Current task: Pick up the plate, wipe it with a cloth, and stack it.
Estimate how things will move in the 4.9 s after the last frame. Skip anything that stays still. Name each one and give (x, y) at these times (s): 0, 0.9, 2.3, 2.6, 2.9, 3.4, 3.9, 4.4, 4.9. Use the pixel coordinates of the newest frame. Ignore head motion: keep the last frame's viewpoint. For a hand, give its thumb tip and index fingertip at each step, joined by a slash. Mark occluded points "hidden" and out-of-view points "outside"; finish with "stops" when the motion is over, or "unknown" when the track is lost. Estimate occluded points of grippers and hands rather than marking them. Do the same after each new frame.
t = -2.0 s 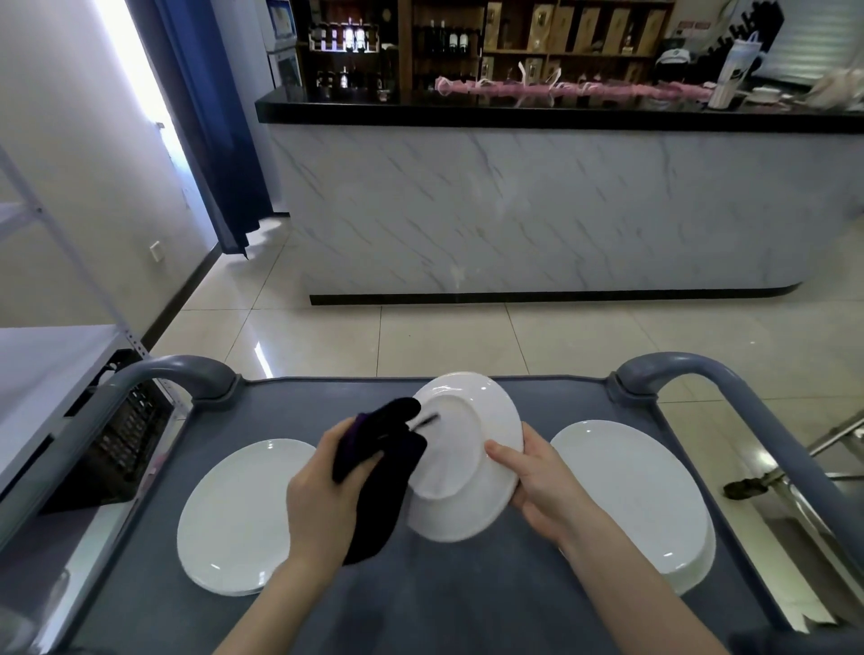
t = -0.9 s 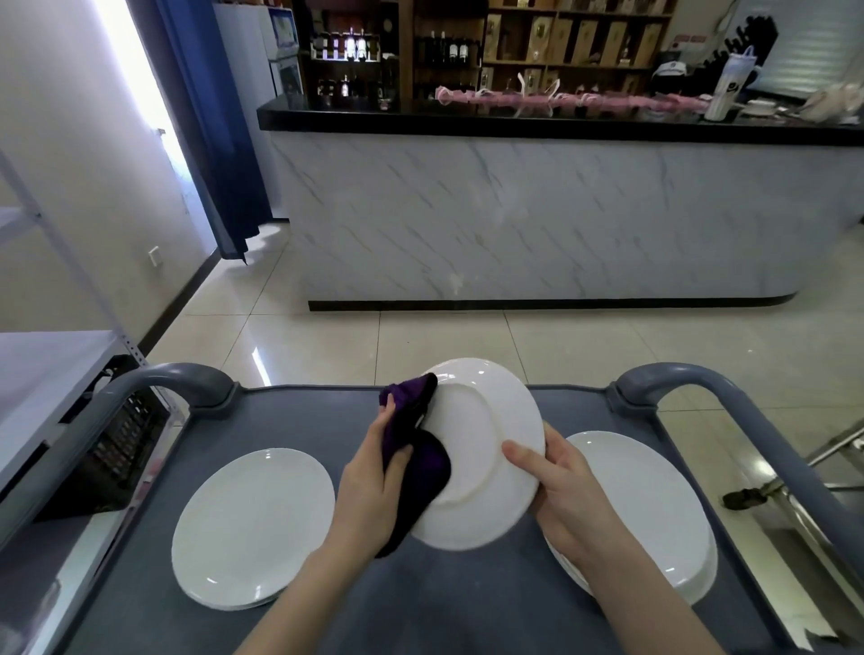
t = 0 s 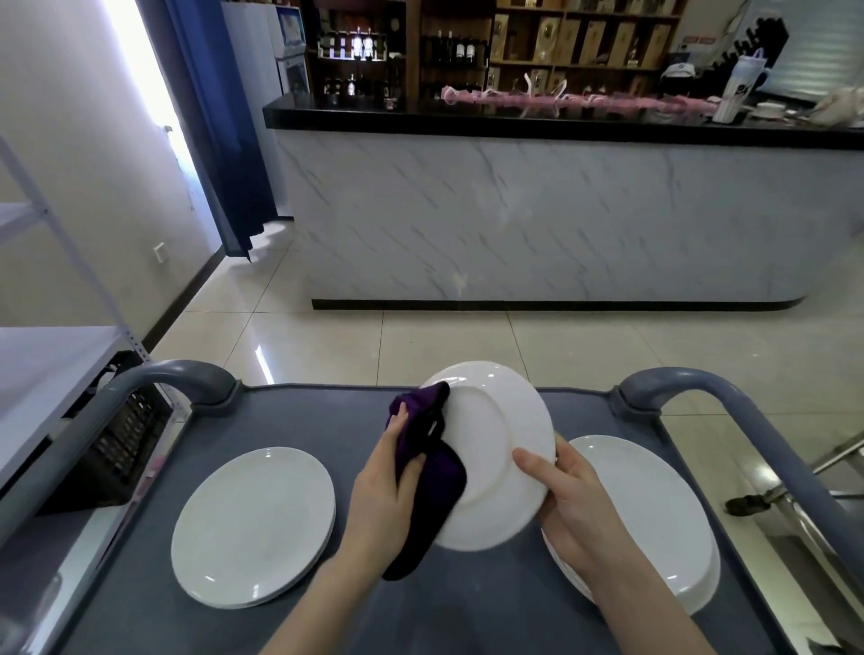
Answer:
white round plate: (481, 455) (420, 431) (270, 521) (273, 526) (272, 526) (250, 519) stops
white round plate: (635, 515) (635, 515) (635, 515) (635, 515) (635, 515) (635, 515) (608, 520) (596, 518) (514, 487)
purple cloth: (427, 473) (447, 547) stops
left hand: (416, 457)/(414, 404) (342, 448)/(367, 450) (167, 538)/(179, 535) (170, 539)/(183, 535) (178, 536)/(177, 510) (416, 469)/(428, 460) (567, 489)/(558, 460) (545, 490)/(548, 467) (448, 471)/(453, 453)
right hand: (510, 452)/(503, 427) (455, 478)/(418, 449) (323, 509)/(305, 499) (327, 508)/(315, 503) (326, 504)/(325, 489) (513, 476)/(506, 460) (679, 518)/(692, 487) (674, 512)/(679, 487) (580, 476)/(582, 442)

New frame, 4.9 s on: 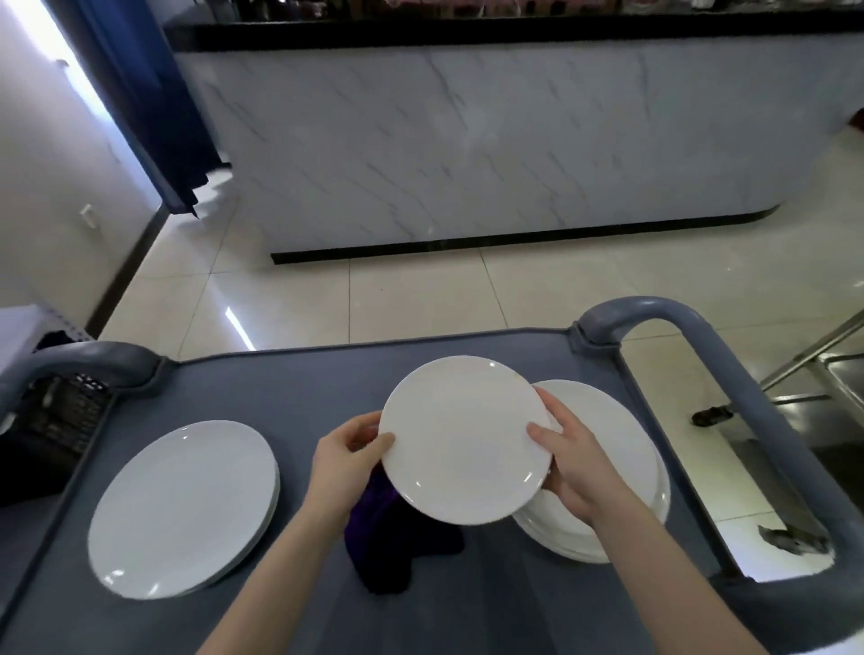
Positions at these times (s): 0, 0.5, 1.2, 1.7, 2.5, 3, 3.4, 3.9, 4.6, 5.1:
white round plate: (466, 439) (480, 439) (409, 428) (390, 442) (390, 410) (417, 433) (431, 439) (416, 470) (419, 444) (418, 461)
purple cloth: (391, 537) (393, 523) (371, 449) (342, 395) (380, 413) (346, 402) (286, 407) (301, 460) (314, 464) (310, 460)
left hand: (386, 436)/(390, 416) (391, 515)/(384, 498) (405, 486)/(411, 439) (373, 403)/(375, 351) (392, 433)/(407, 379) (330, 376)/(336, 371) (257, 325)/(259, 323) (326, 372)/(340, 358) (330, 392)/(331, 387) (349, 389)/(355, 376)
right hand: (527, 425)/(527, 391) (533, 437)/(532, 398) (456, 430)/(443, 402) (437, 430)/(419, 393) (437, 404)/(423, 366) (467, 426)/(452, 389) (481, 426)/(452, 385) (453, 431)/(424, 398) (462, 419)/(440, 382) (438, 396)/(400, 372)

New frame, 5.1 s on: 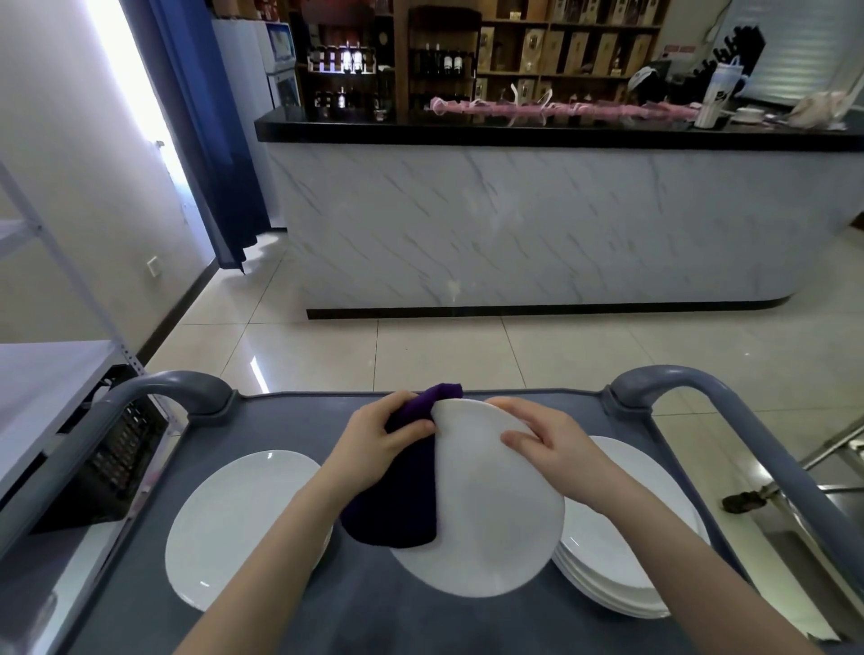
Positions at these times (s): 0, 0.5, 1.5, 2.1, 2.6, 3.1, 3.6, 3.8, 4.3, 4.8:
white round plate: (475, 497) (458, 449) (463, 452) (470, 465) (462, 481) (444, 454) (467, 483) (461, 514) (441, 439) (446, 490)
purple cloth: (401, 475) (402, 496) (419, 507) (405, 481) (394, 485) (392, 480) (387, 487) (393, 490) (399, 493) (379, 473)
left hand: (430, 420)/(435, 409) (382, 428)/(386, 422) (385, 427)/(392, 428) (395, 404)/(403, 406) (402, 422)/(411, 417) (363, 405)/(372, 408) (395, 420)/(394, 422) (425, 426)/(424, 428) (360, 419)/(368, 430) (388, 407)/(389, 412)
right hand: (506, 431)/(477, 407) (517, 446)/(520, 406) (539, 406)/(525, 400) (521, 393)/(509, 393) (478, 414)/(477, 390) (508, 392)/(503, 430) (494, 405)/(492, 426) (465, 418)/(464, 435) (517, 405)/(505, 422) (455, 399)/(476, 434)

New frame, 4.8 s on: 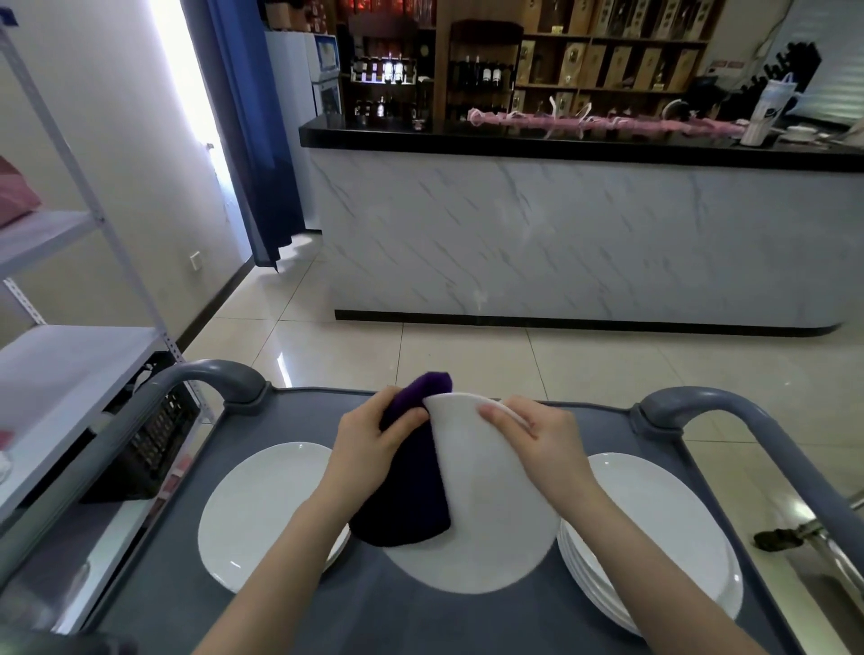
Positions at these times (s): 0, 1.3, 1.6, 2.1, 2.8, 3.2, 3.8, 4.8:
white round plate: (471, 493) (467, 447) (481, 495) (476, 445) (478, 438) (490, 473) (469, 443) (486, 456)
purple cloth: (406, 470) (418, 489) (399, 482) (431, 501) (435, 486) (416, 481) (439, 512) (389, 454)
left hand: (419, 407)/(419, 412) (391, 415)/(395, 422) (428, 419)/(430, 415) (399, 420)/(404, 431) (401, 411)/(407, 409) (421, 424)/(419, 399) (414, 449)/(408, 439) (362, 411)/(370, 406)
right hand: (485, 404)/(505, 439) (531, 407)/(532, 429) (484, 406)/(512, 437) (545, 413)/(536, 449) (550, 392)/(564, 446) (505, 394)/(505, 388) (539, 403)/(525, 413) (490, 458)/(492, 454)

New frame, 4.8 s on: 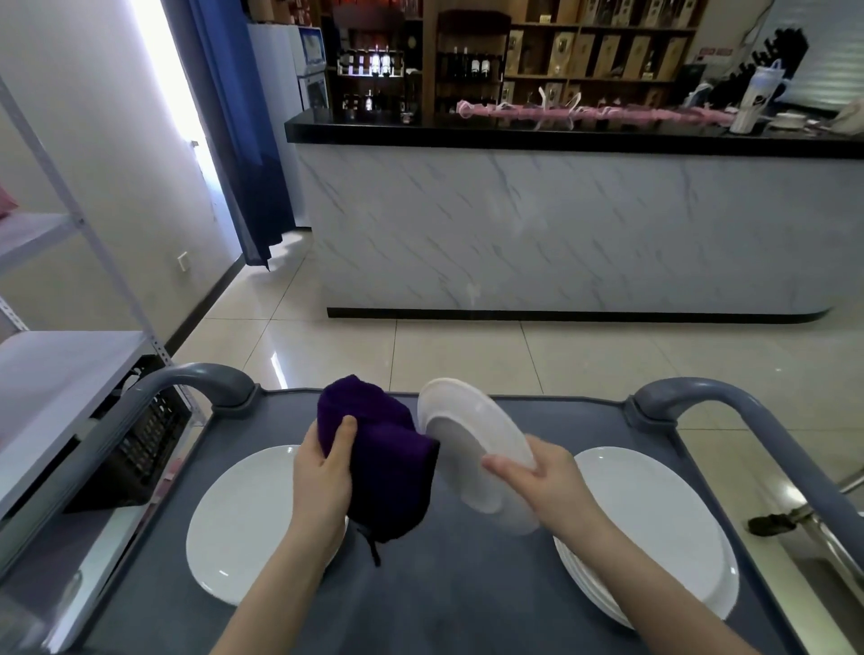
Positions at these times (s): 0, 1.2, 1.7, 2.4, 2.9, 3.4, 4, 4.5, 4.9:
white round plate: (478, 455) (474, 457) (476, 421) (508, 455) (501, 464) (527, 465) (436, 461) (316, 475) (271, 504)
purple cloth: (379, 456) (425, 389) (453, 444) (451, 429) (485, 434) (458, 531) (450, 560) stops
left hand: (350, 413)/(358, 408) (436, 407)/(447, 366) (489, 466)/(493, 413) (450, 452)/(462, 407) (509, 448)/(519, 395) (459, 477)/(466, 439) (379, 438)/(388, 438) (249, 490)/(256, 461) (205, 513)/(202, 481)
right hand: (483, 458)/(484, 453) (511, 416)/(497, 438) (516, 401)/(494, 411) (545, 420)/(529, 440) (533, 432)/(513, 455) (554, 434)/(560, 481) (431, 516)/(423, 480) (362, 483)/(391, 410) (346, 491)/(341, 462)

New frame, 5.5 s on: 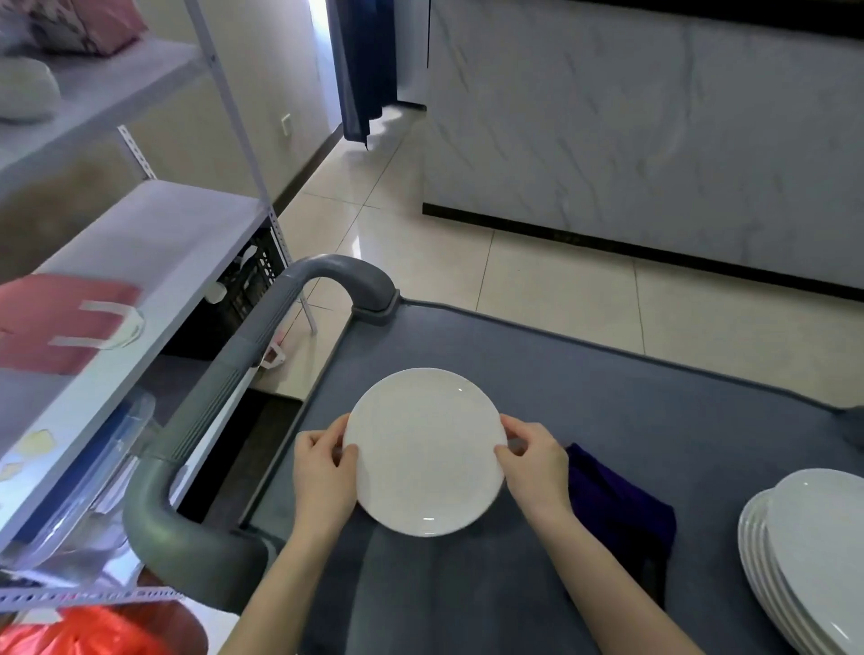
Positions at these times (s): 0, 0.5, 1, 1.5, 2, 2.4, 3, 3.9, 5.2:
white round plate: (844, 560) (844, 560) (844, 560) (826, 566) (777, 523) (740, 489) (728, 504) (718, 469) (746, 445)
purple cloth: (621, 520) (621, 520) (621, 520) (621, 520) (621, 520) (621, 520) (632, 548) (724, 473) (735, 504)
left hand: (349, 445)/(360, 413) (402, 446)/(393, 402) (761, 510)/(759, 489) (780, 545)/(775, 503) (714, 500)/(735, 466) (629, 471)/(643, 454) (586, 495)/(607, 490) (759, 503)/(757, 427) (766, 555)/(809, 491)
right hand: (504, 447)/(494, 416) (529, 451)/(528, 425) outside outside outside (860, 518)/outside (847, 531)/(854, 495) (843, 490)/(831, 467) outside/(863, 449)

